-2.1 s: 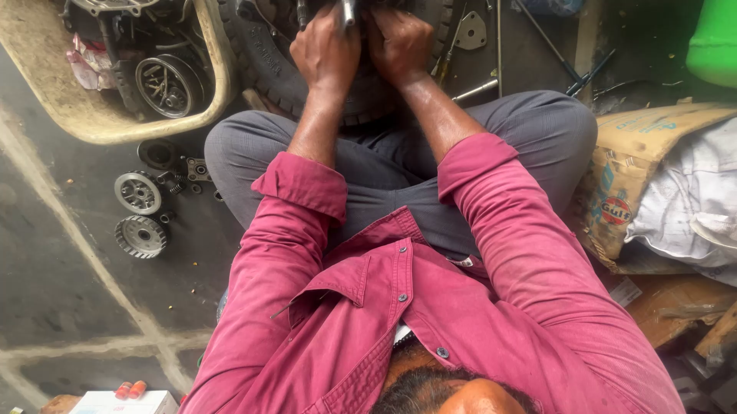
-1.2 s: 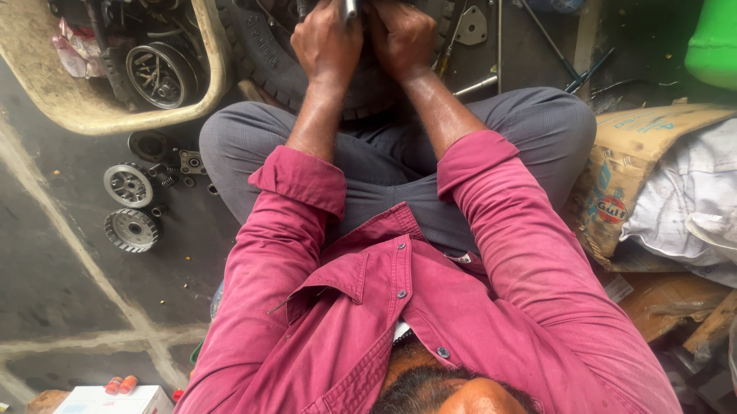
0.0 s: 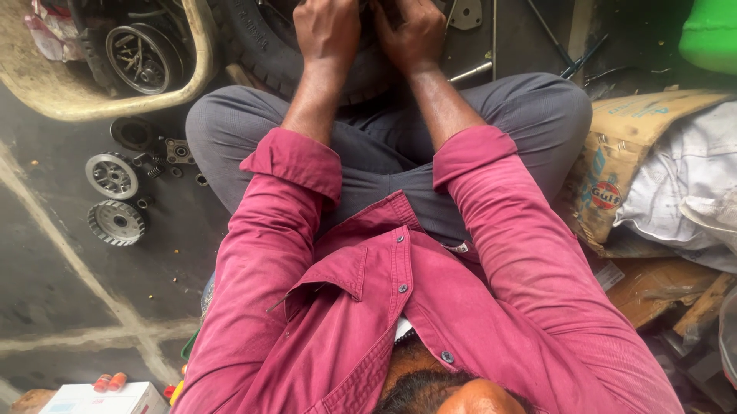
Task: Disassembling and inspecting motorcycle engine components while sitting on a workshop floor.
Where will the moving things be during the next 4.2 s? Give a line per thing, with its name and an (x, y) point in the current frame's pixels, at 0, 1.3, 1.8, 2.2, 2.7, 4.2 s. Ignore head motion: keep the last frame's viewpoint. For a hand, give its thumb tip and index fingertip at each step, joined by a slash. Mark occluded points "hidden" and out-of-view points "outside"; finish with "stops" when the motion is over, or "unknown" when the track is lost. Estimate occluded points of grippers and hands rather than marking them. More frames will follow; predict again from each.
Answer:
left hand: outside/(341, 6) outside/(340, 8) outside/(331, 11) outside/(330, 13) outside/(333, 9) (353, 14)/(349, 3)
right hand: outside outside/(382, 5) outside/(380, 8) outside/(377, 7) (363, 0)/(376, 0) (381, 35)/(391, 27)

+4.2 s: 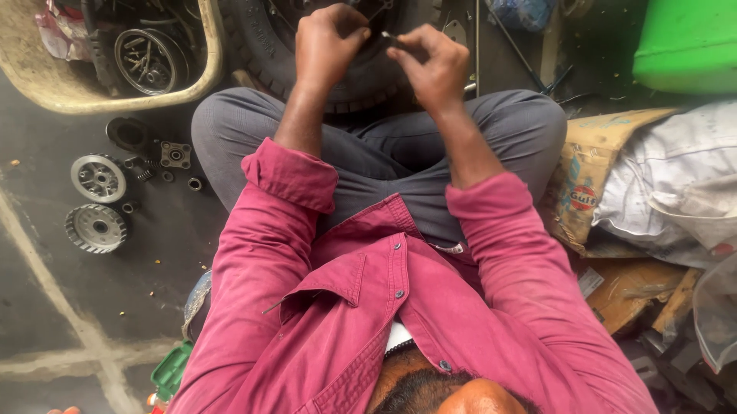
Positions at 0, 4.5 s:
small metal lever arm: (391, 40) (403, 65)
right hand: (392, 47)/(402, 40) (398, 80)/(404, 71)

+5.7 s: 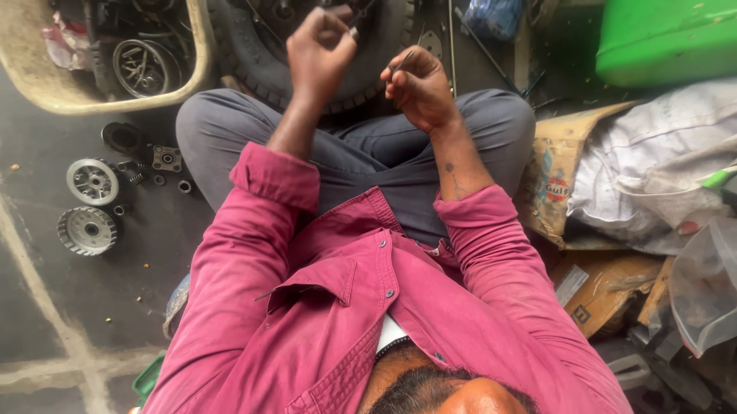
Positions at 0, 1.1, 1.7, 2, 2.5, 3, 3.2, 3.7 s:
small metal lever arm: (401, 64) (373, 60) (361, 61) (363, 59) (250, 147) (182, 200) (176, 199) (186, 201)
left hand: (349, 31)/(341, 32) (368, 67)/(369, 46) (368, 70)/(364, 45) (361, 64)/(356, 44) (138, 168)/(125, 167) (190, 195)/(179, 195) (190, 194)/(177, 193) (197, 198)/(181, 198)
right hand: (400, 73)/(398, 63) (380, 67)/(384, 53) (381, 63)/(380, 54) (377, 56)/(376, 46) (372, 51)/(369, 46) (371, 54)/(370, 50) (374, 60)/(372, 54) (369, 66)/(368, 60)

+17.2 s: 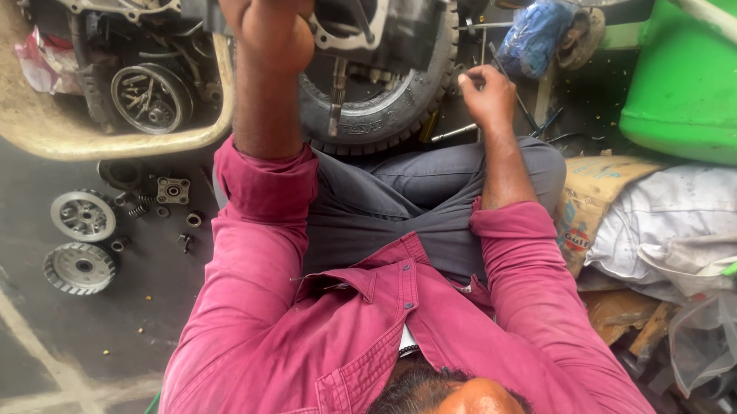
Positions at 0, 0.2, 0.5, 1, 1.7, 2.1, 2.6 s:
motorcycle engine crankcase with studs: hidden (384, 45) (386, 68) (395, 88) (399, 79) (380, 67) (365, 99)
right hand: (462, 76)/(469, 74) (467, 66)/(469, 69) (472, 56)/(465, 56) (467, 53)/(451, 45) (428, 60)/(423, 24) (417, 65)/(409, 43) (438, 52)/(411, 51)

